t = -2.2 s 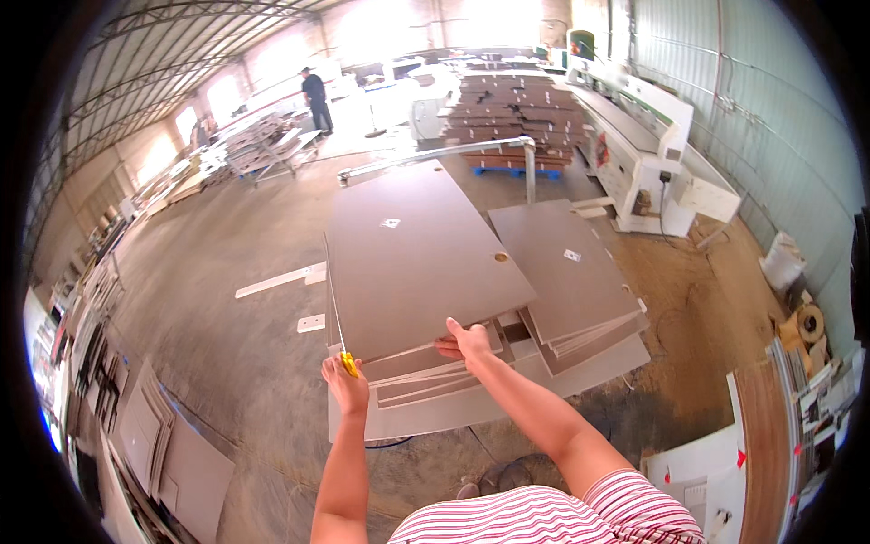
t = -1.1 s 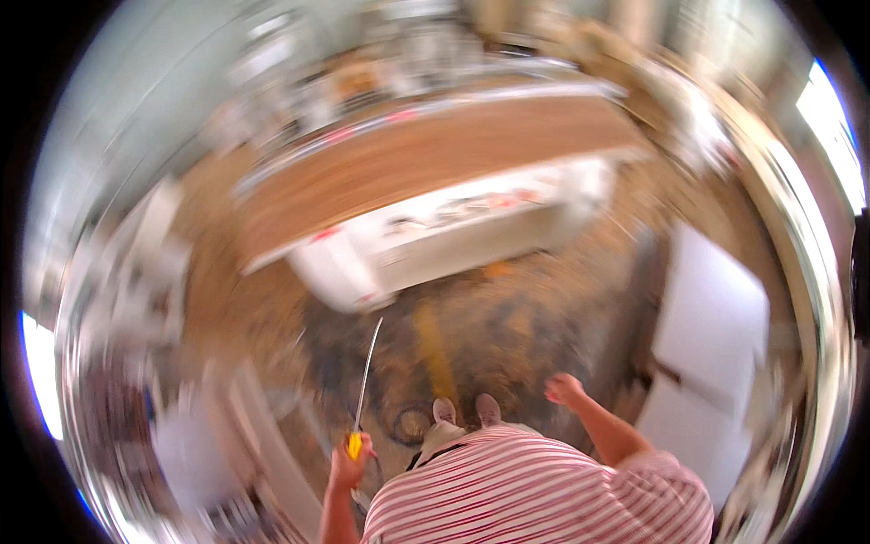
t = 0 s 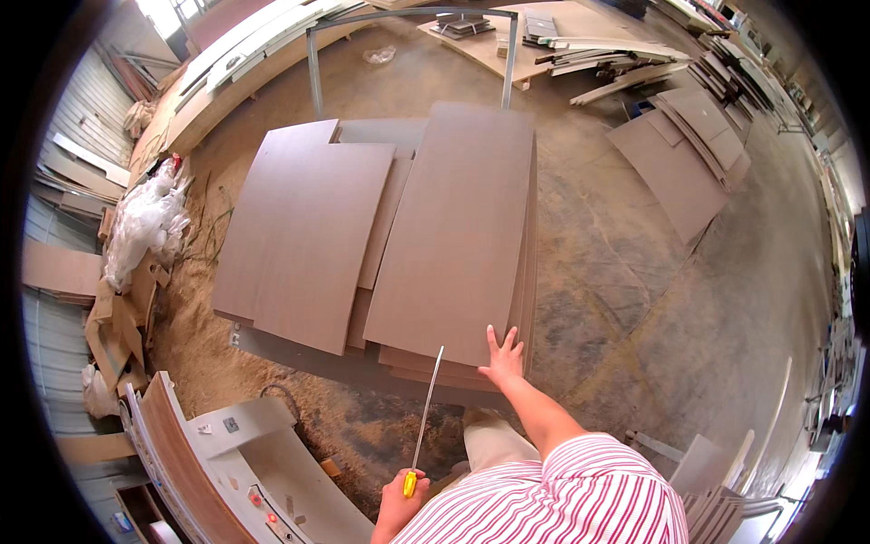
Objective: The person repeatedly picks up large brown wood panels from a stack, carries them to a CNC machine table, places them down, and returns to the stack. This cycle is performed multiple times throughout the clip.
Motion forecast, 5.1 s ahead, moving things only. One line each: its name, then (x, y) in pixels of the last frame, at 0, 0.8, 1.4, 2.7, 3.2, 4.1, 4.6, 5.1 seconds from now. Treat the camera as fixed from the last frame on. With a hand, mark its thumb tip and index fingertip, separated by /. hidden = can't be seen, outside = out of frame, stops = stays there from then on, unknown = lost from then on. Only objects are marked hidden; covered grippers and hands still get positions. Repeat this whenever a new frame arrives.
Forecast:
yellow air blow gun with long nozzle: (409, 483) (394, 471) (377, 473) outside outside outside outside outside
large brown wood panel: (454, 228) (482, 259) (429, 297) (349, 410) (260, 501) (236, 480) (223, 486) (219, 483)
left hand: (425, 481)/(419, 479) (410, 471)/(401, 468) (411, 473)/(392, 466) outside outside outside outside outside
right hand: (484, 371)/(494, 327) (532, 388)/(546, 375) (405, 455)/(431, 452) (397, 342)/(379, 359) (277, 428)/(284, 439) (230, 467)/(241, 470) (217, 475)/(227, 478) (213, 475)/(223, 480)

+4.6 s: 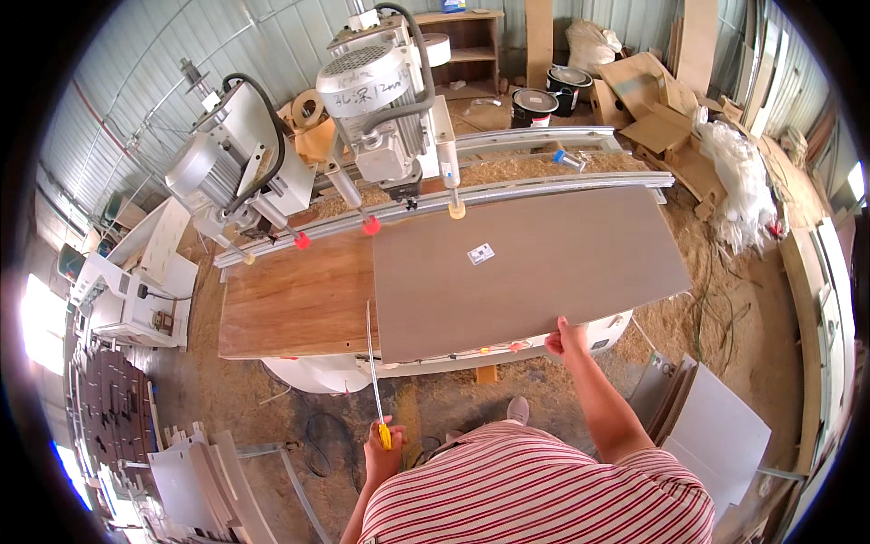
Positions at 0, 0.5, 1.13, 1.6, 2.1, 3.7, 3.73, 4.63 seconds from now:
yellow air blow gun with long nozzle: (385, 435) (374, 447) (366, 443) (377, 441) (360, 453) (363, 459) (358, 461) (329, 467)
large brown wood panel: (530, 272) (527, 267) (525, 267) (530, 266) (533, 261) (379, 281) (372, 282) (333, 290)
left hand: (398, 433)/(391, 421) (387, 447)/(380, 432) (380, 442)/(374, 429) (393, 440)/(388, 428) (377, 447)/(375, 438) (379, 456)/(377, 447) (374, 458)/(372, 449) (340, 464)/(344, 458)
right hand: (563, 314)/(556, 329) (564, 304)/(555, 319) (567, 302)/(558, 318) (564, 303)/(557, 320) (613, 294)/(616, 292) (475, 342)/(493, 302) (464, 343)/(483, 304) (419, 348)/(437, 309)

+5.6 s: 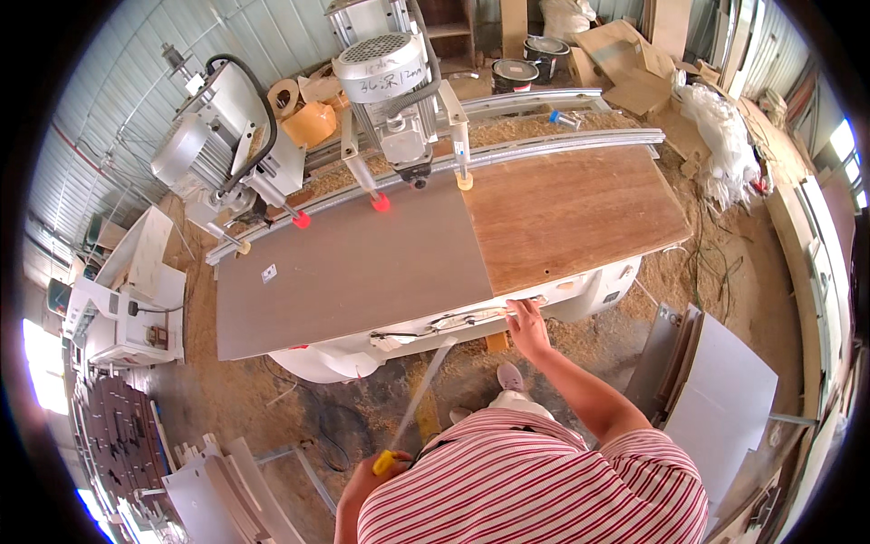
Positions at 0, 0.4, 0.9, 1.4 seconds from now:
yellow air blow gun with long nozzle: (383, 462) (350, 437) (327, 452) (331, 412)
large brown wood panel: (353, 269) (353, 269) (343, 274) (328, 306)
left hand: (397, 458)/(399, 452) (365, 429)/(369, 427) (337, 439)/(341, 437) (327, 397)/(330, 398)
right hand: (510, 317)/(510, 303) (508, 298)/(507, 285) (484, 281)/(497, 282) (474, 327)/(469, 315)

